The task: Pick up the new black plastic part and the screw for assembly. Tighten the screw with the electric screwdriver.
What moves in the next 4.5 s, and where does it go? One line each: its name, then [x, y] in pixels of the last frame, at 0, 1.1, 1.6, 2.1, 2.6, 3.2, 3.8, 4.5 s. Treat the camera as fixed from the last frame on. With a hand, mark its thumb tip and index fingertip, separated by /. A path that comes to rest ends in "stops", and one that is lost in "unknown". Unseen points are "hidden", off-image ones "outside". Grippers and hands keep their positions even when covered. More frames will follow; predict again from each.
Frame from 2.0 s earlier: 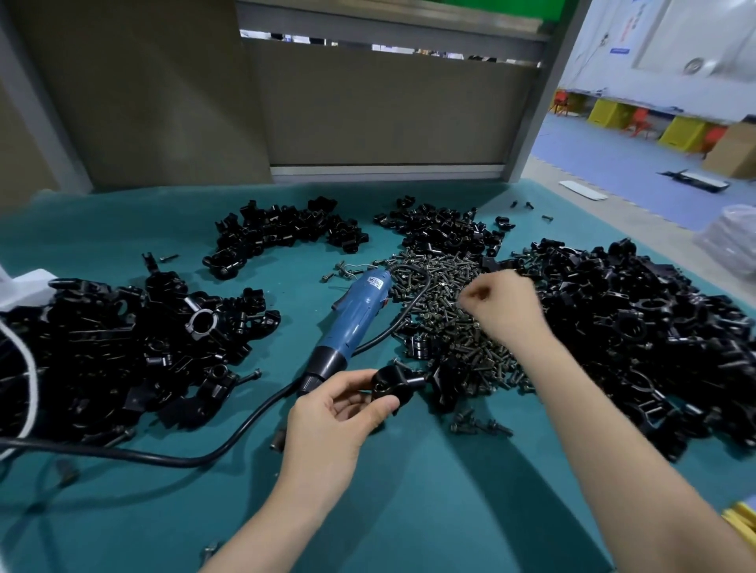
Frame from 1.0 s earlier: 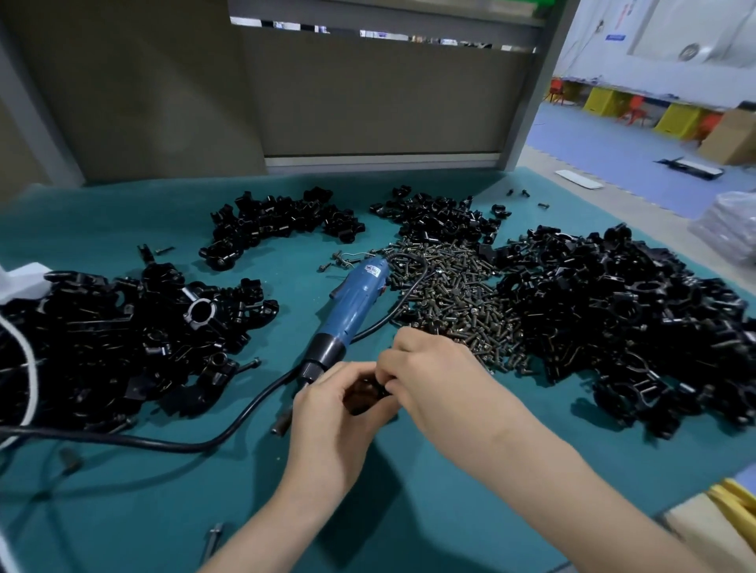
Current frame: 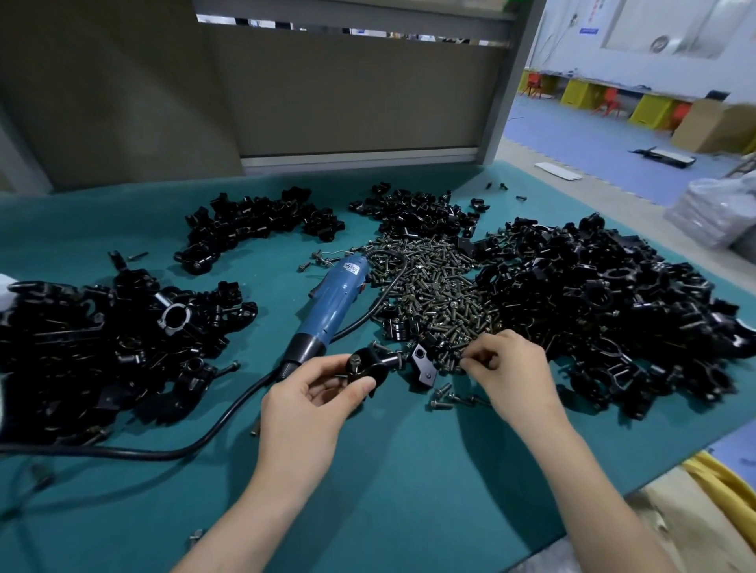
blue electric screwdriver: [324, 315] [324, 315] [324, 315] [324, 315] [324, 315] [331, 314] [404, 208] [399, 212]
black plastic clamp: [371, 364] [374, 368] [363, 359] [319, 374] [303, 370] [212, 339] [265, 346] [276, 358]
small metal screw: [459, 354] [374, 346] [393, 351] [336, 345] [321, 341] hidden hidden hidden
left hand: [373, 383]/[363, 360] [378, 387]/[369, 365] [385, 371]/[362, 350] [350, 358]/[331, 334] [322, 342]/[309, 334] [234, 313]/[236, 333] [291, 339]/[271, 351] [303, 351]/[278, 358]
right hand: [464, 359]/[461, 358] [375, 352]/[384, 344] [368, 334]/[358, 353] [331, 338]/[312, 357] [313, 327]/[312, 349] [315, 295]/[343, 304] [430, 149]/[400, 147] [414, 154]/[387, 165]

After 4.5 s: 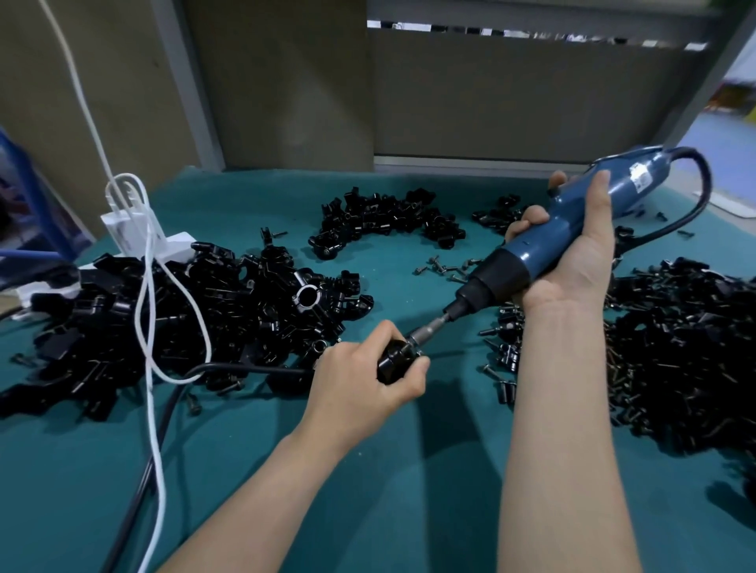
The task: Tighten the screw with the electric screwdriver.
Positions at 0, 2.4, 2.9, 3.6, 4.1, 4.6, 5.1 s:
blue electric screwdriver: [553, 234] hidden hidden [573, 249] [552, 243] [547, 242] [542, 241]

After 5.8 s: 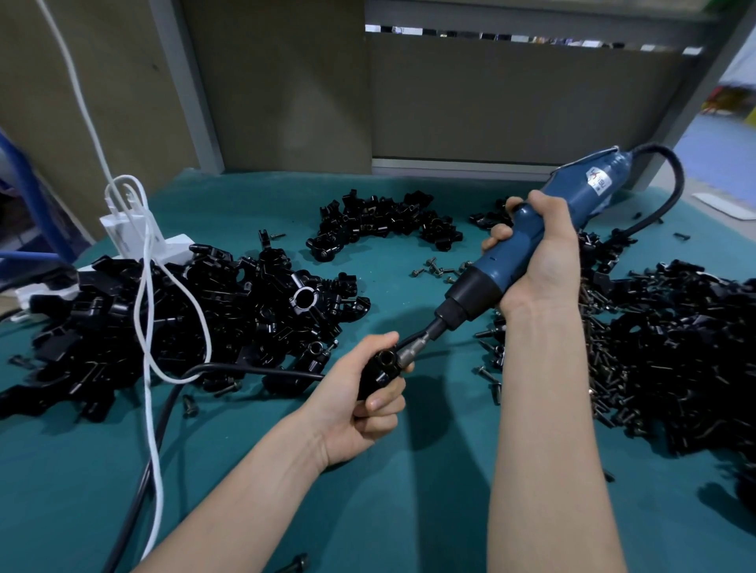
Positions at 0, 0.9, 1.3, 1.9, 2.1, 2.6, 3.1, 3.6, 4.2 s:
blue electric screwdriver: [527, 240] [557, 254] [571, 260] [545, 252] [538, 258] [546, 260] [536, 267] [534, 277] [563, 262]
black plastic clamp: [379, 371] [384, 358] [386, 352] [391, 363] [393, 369] [392, 364] [394, 368] [398, 368] [395, 359]

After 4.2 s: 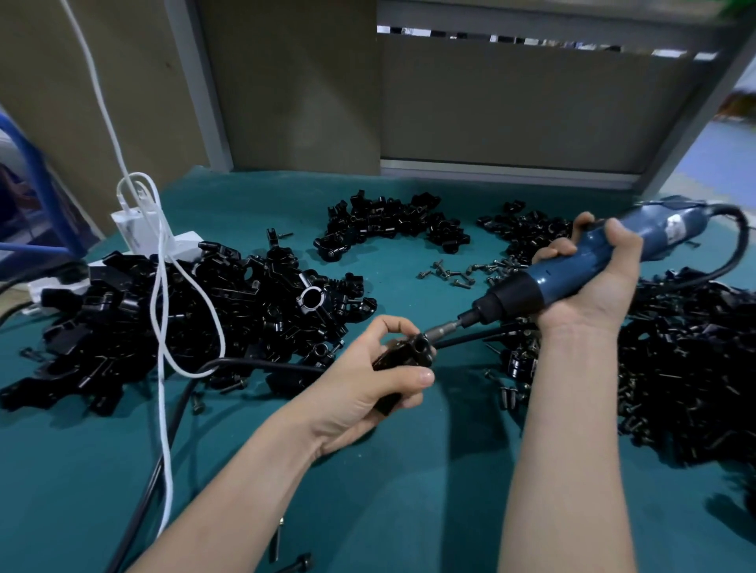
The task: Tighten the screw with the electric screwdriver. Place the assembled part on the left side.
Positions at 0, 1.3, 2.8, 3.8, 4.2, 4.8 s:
blue electric screwdriver: [574, 267] [565, 246] hidden hidden hidden [493, 312]
black plastic clamp: [403, 360] [390, 367] [404, 434] hidden hidden hidden
left hand: [438, 389]/[421, 340] [400, 328]/[413, 348] [431, 394]/[443, 426] [712, 248]/[714, 249] unknown
right hand: [596, 216]/[592, 220] [581, 187]/[568, 199] unknown

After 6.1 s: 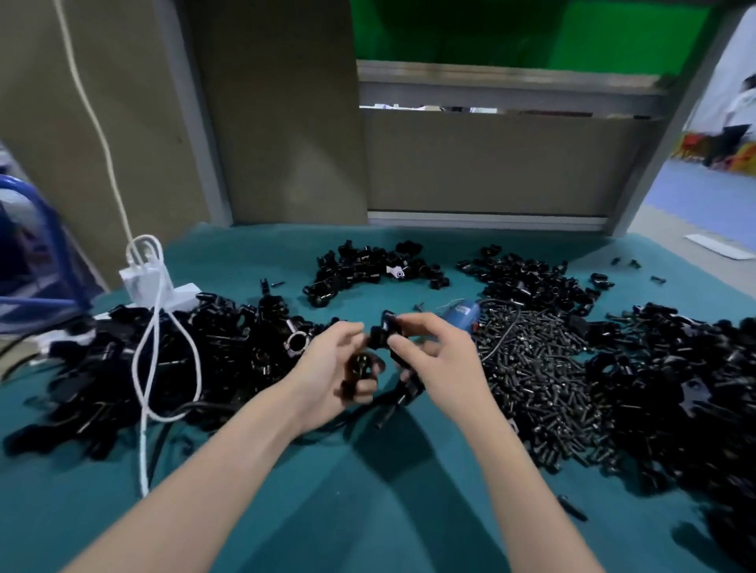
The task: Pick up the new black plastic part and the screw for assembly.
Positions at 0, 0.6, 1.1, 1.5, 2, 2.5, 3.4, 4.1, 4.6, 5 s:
black plastic clamp body: [386, 332] [388, 391] [400, 391] [396, 392] [445, 444] [453, 468] [449, 463] [451, 462] [437, 463] [447, 460]
small black clamp cap: [358, 369] [362, 365] [381, 363] [387, 362] [442, 421] [455, 452] [451, 445] [456, 446] [452, 445] [448, 444]
small metal screw: hidden hidden hidden hidden hidden hidden [569, 389] [435, 435] [421, 449] [426, 446]
left hand: [370, 333]/[382, 350] [351, 377]/[366, 351] [371, 380]/[379, 349] [376, 390]/[384, 350] [435, 450]/[451, 397] [442, 492]/[454, 443] [443, 484]/[452, 445] [436, 477]/[447, 447] [428, 472]/[442, 453] [439, 477]/[443, 443]
right hand: [386, 339]/[388, 323] [389, 384]/[389, 375] [402, 378]/[398, 374] [396, 379]/[391, 370] [438, 464]/[456, 387] [448, 477]/[460, 439] [571, 393]/[580, 390] [428, 441]/[438, 437] [420, 449]/[433, 444] [566, 366]/[551, 358]

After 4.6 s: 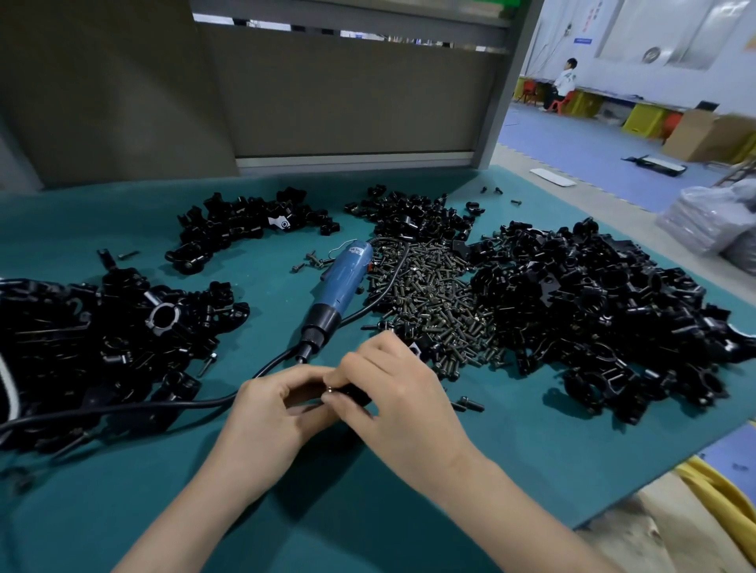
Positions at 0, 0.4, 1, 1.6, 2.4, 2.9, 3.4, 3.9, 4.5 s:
black plastic clamp body: [348, 399] [358, 393] [358, 394] [358, 394] [359, 392] [365, 402] [326, 378] [292, 372] [294, 380]
small black clamp cap: [360, 378] [357, 378] [357, 379] [357, 378] [356, 379] [369, 388] [337, 361] [309, 354] [302, 366]
small metal screw: [330, 390] [335, 386] [336, 386] [338, 387] [338, 389] [354, 392] [326, 369] [302, 359] hidden
small metal screw: hidden hidden hidden [377, 323] [366, 367] [379, 369] hidden hidden [325, 362]
left hand: [341, 410]/[351, 388] [353, 412]/[351, 378] [354, 415]/[355, 378] [355, 416]/[353, 377] [352, 415]/[355, 381] [362, 422]/[364, 388] [362, 386]/[351, 325] [335, 360]/[330, 338] [326, 376]/[324, 352]
right hand: [328, 390]/[341, 382] [453, 282]/[440, 277] [435, 303]/[421, 287] [382, 326]/[370, 313] [364, 374]/[371, 366] [372, 376]/[372, 365] [355, 362]/[357, 360] [327, 367]/[305, 350] [320, 369]/[322, 353]

